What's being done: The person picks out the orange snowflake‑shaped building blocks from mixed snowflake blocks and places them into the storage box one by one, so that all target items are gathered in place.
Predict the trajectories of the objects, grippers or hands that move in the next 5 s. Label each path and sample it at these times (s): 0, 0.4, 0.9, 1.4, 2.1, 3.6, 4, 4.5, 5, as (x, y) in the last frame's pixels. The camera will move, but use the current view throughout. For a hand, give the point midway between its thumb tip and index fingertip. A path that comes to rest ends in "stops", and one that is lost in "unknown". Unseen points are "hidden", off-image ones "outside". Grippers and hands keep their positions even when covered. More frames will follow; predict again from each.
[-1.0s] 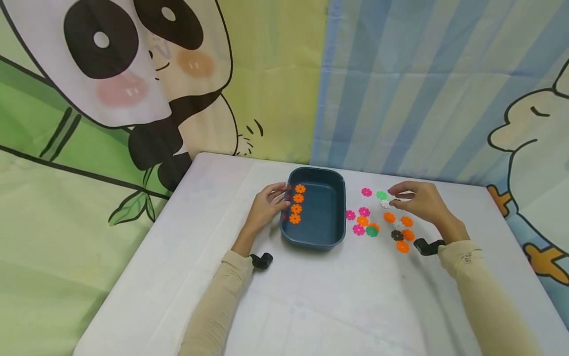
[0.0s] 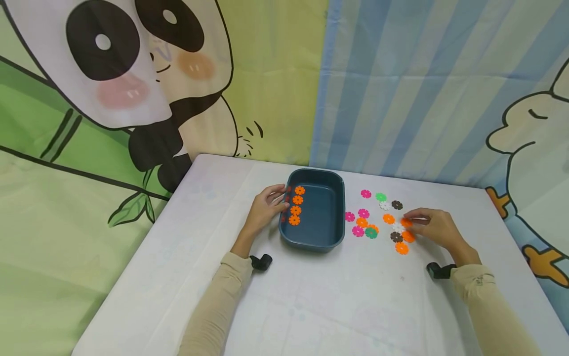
orange snowflake block: (406, 222) (406, 222) (405, 221) (395, 204) (357, 178) (305, 181) (297, 189) (293, 205) (293, 215)
right hand: (404, 223) (404, 224) (403, 221) (392, 205) (355, 178) (303, 181) (295, 190) (291, 207) (297, 220)

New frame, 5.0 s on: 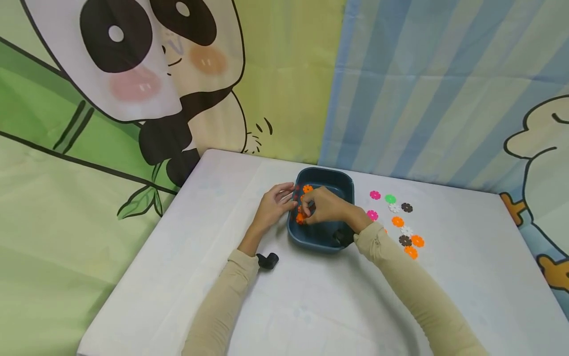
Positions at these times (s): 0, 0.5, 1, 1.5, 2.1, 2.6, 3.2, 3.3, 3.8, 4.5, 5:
orange snowflake block: (301, 215) (300, 223) (299, 227) (299, 230) stops
right hand: (306, 220) (296, 225) (295, 229) (295, 231) (296, 222) (321, 207) (380, 208) (386, 212) (397, 222) (397, 223) (394, 217)

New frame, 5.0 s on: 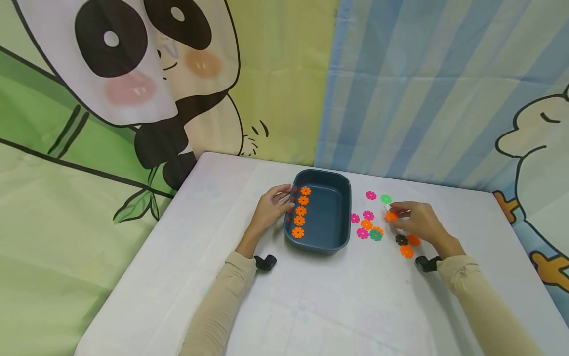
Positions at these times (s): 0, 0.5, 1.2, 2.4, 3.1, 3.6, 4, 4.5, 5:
orange snowflake block: (391, 217) (372, 194) (340, 176) (312, 175) (313, 187) (313, 189) (308, 194) stops
right hand: (389, 216) (370, 195) (338, 176) (311, 174) (311, 186) (311, 190) stops

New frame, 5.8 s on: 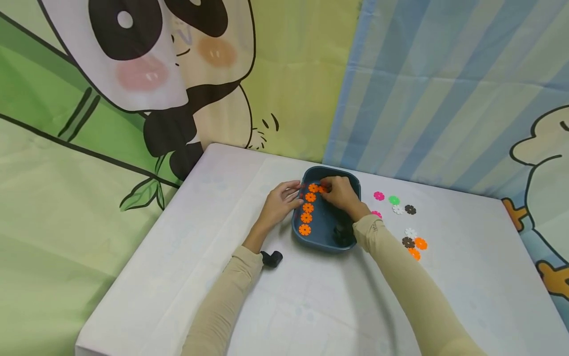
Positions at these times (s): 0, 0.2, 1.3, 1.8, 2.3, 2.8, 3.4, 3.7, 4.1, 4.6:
right hand: (319, 188) (320, 188) (319, 177) (351, 171) (373, 207) (375, 224) stops

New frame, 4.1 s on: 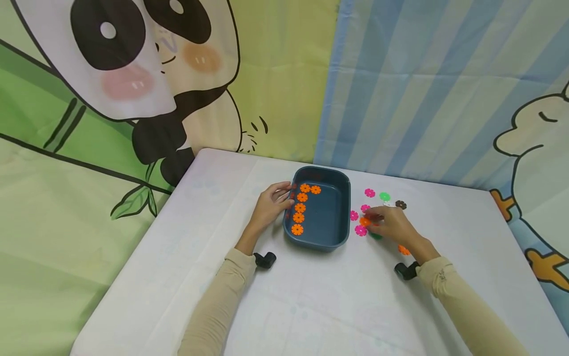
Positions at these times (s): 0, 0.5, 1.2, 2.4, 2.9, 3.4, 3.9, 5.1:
orange snowflake block: (365, 222) (365, 221) (364, 220) (353, 195) (338, 189) (323, 193) (317, 194) (313, 200)
right hand: (364, 222) (362, 223) (363, 221) (354, 195) (338, 189) (322, 192) (315, 194) (312, 197)

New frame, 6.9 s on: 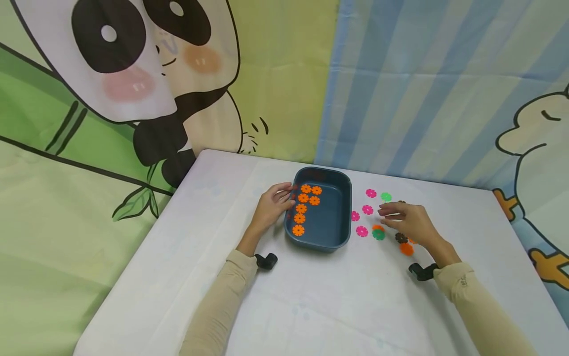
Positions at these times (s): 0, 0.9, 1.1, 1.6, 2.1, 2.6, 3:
right hand: (380, 217) (378, 227) (378, 229) (379, 227) (374, 227) (379, 229) (380, 229)

